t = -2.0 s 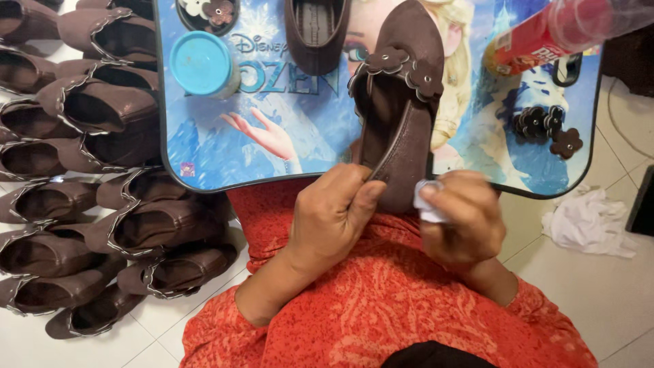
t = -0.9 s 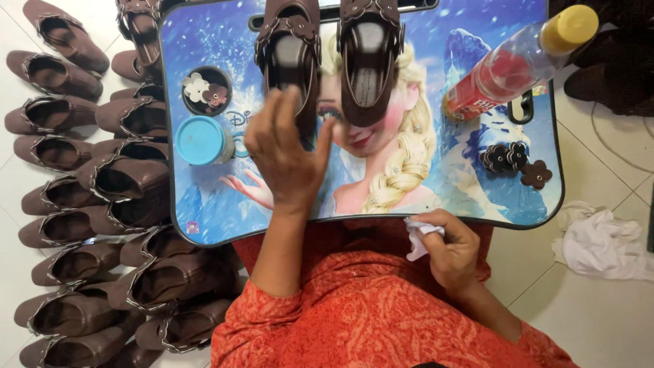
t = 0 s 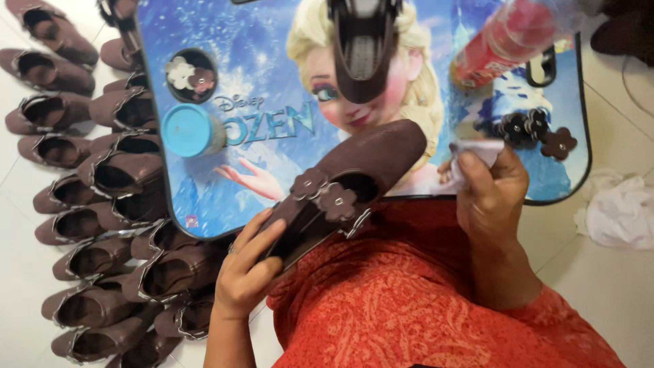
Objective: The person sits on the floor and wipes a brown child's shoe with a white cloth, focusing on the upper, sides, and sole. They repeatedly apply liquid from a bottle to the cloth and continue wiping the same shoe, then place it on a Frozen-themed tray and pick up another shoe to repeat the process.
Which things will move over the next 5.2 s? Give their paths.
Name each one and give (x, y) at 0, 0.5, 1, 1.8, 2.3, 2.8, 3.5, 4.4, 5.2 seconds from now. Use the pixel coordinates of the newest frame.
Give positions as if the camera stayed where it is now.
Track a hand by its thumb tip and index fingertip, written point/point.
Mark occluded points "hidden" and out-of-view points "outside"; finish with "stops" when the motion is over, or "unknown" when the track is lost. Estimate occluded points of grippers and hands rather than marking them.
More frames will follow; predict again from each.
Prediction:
brown shoe with flower strap: (337, 194) (352, 162) (353, 162) (364, 159) (338, 157) (332, 159) (331, 164) (320, 143) (321, 143)
small white wiping cloth: (474, 159) (468, 152) (466, 181) (443, 164) (431, 144) (365, 202) (381, 209) (428, 137) (411, 145)
left hand: (286, 263)/(271, 262) (296, 196)/(242, 146) (321, 196)/(257, 150) (334, 205)/(270, 171) (323, 203)/(263, 173) (322, 199)/(262, 171) (324, 199)/(263, 171) (259, 159)/(257, 150) (265, 158)/(264, 150)
right hand: (466, 157)/(464, 144) (458, 153)/(459, 146) (466, 179)/(466, 166) (437, 166)/(443, 150) (422, 154)/(419, 143) (364, 185)/(365, 179) (380, 208)/(377, 198) (429, 127)/(429, 122) (413, 138)/(409, 125)

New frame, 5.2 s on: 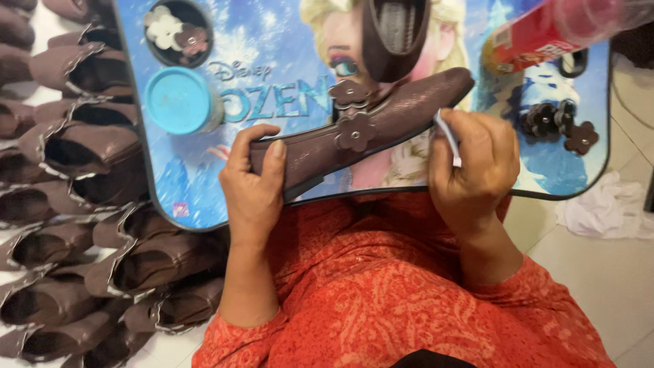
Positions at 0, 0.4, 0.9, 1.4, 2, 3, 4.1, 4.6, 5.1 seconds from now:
brown shoe with flower strap: (358, 131) (360, 128) (353, 135) (354, 139) (360, 153) (365, 156) (375, 173) (371, 176) (378, 200)
small white wiping cloth: (448, 138) (422, 150) (419, 157) (402, 175) (580, 167) (636, 41) hidden (614, 162) (604, 81)
plastic bottle with red label and yellow cap: (562, 29) (562, 29) (562, 29) (562, 29) (562, 29) (565, 25) (618, 120) (561, 102) (533, 67)
left hand: (280, 143)/(275, 134) (274, 140)/(275, 132) (271, 147)/(272, 138) (271, 151)/(269, 138) (286, 175)/(268, 145) (290, 181)/(267, 146) (315, 200)/(273, 149) (272, 208)/(263, 154) (301, 223)/(281, 188)
right hand: (448, 130)/(451, 116) (418, 138)/(420, 127) (419, 148)/(419, 137) (403, 168)/(403, 157) (653, 155)/(624, 151) outside (606, 91)/(607, 86) (560, 122)/(568, 114) (549, 103)/(567, 91)

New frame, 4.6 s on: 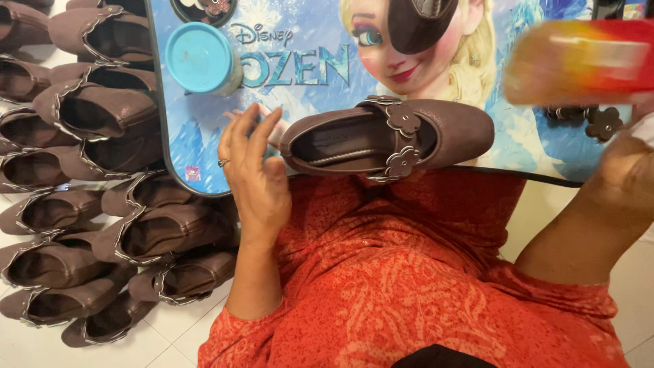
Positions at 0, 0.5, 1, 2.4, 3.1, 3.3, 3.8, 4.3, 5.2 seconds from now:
brown shoe with flower strap: (386, 137) (391, 163) (387, 167) (381, 177) (387, 200) (383, 198) (380, 198) (387, 198) (381, 186)
small white wiping cloth: (644, 131) (639, 45) (463, 187) (389, 197) (536, 195) (454, 209) (407, 207) (505, 206) (483, 187)
plastic bottle with red label and yellow cap: (593, 63) (563, 29) (553, 29) stops
left hand: (282, 160)/(275, 110) (309, 187)/(292, 147) (308, 186)/(291, 153) (333, 204)/(289, 170) (321, 204)/(288, 193) (321, 203)/(289, 191) (318, 194)/(310, 184) (318, 200)/(307, 185) (312, 228)/(285, 190)
right hand: (588, 89)/(597, 80) (577, 70)/(598, 58) (459, 173)/(477, 164) (394, 194)/(386, 184) (543, 192)/(533, 182) (449, 205)/(448, 189) (405, 201)/(402, 192) (508, 202)/(502, 193) (494, 183)/(493, 174)

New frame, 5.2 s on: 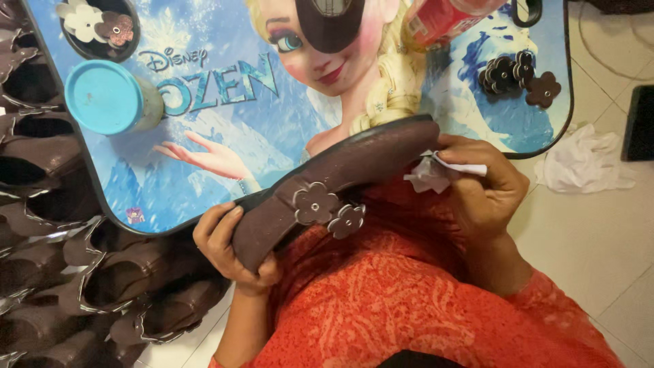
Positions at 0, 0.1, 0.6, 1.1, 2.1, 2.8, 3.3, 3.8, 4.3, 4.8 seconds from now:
brown shoe with flower strap: (329, 192) (322, 192) (270, 91) (260, 68) (262, 75) (257, 74) (257, 74) (290, 49) (299, 44) (302, 48)
small white wiping cloth: (439, 172) (438, 166) (383, 190) (382, 159) (358, 171) (326, 172) (334, 184) (362, 161) (350, 141) (397, 105)
left hand: (267, 249)/(233, 213) (251, 257)/(226, 216) (255, 191)/(292, 160) (268, 147)/(314, 125) (254, 145)/(309, 129) (254, 151)/(296, 129) (239, 149)/(299, 118) (289, 137)/(319, 115) (301, 133)/(314, 98) (328, 145)/(285, 91)
right hand: (450, 166)/(447, 157) (450, 165)/(446, 158) (389, 177)/(372, 174) (386, 150)/(378, 142) (350, 159)/(348, 150) (335, 160)/(322, 151) (341, 178)/(328, 174) (352, 152)/(356, 141) (342, 125)/(344, 119) (386, 94)/(390, 89)

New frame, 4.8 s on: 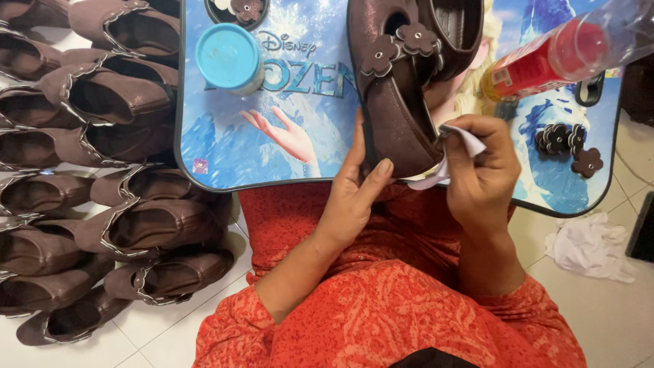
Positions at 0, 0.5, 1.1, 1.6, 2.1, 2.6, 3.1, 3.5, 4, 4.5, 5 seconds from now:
brown shoe with flower strap: (457, 31) (457, 31) (457, 31) (457, 31) outside outside outside outside stops
brown shoe with flower strap: (394, 77) (397, 73) outside outside outside outside outside outside outside outside outside
small white wiping cloth: (458, 146) (442, 158) (443, 149) (428, 147) (435, 150) (443, 136) (432, 103) (422, 108) (430, 119) (426, 123) (424, 123)
left hand: (390, 162)/(362, 107) (403, 172)/(368, 114) (344, 61)/(351, 32) (353, 66)/(311, 36) (456, 77)/(458, 22) (412, 106)/(411, 77) (408, 94)/(415, 72) (411, 93)/(420, 55) outside/(389, 4) outside/(381, 8) outside
right hand: (451, 134)/(456, 131) (432, 140)/(438, 134) (436, 137)/(444, 131) (417, 140)/(426, 130) (426, 143)/(437, 133) (436, 127)/(442, 115) (425, 96)/(424, 79) (421, 107)/(421, 88) (428, 122)/(428, 108) stops

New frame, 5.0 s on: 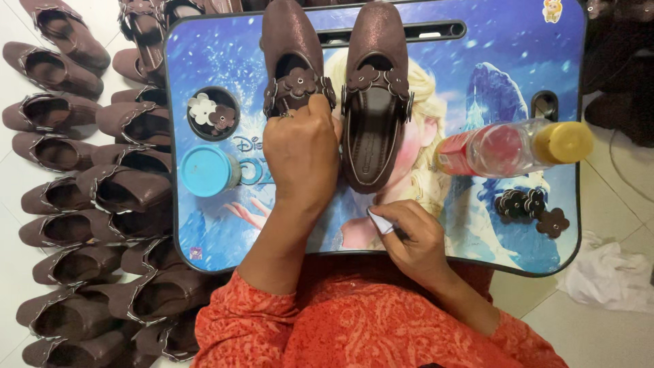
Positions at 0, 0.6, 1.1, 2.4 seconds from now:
brown shoe with flower strap: (297, 86) (308, 85) (310, 87) (302, 81)
left hand: (335, 109)/(323, 118) (339, 109)/(327, 115) (338, 114)/(326, 124) (366, 111)/(330, 115)
right hand: (384, 222)/(377, 208) (379, 220)/(376, 208) (378, 222)/(375, 209) (379, 210)/(377, 201)

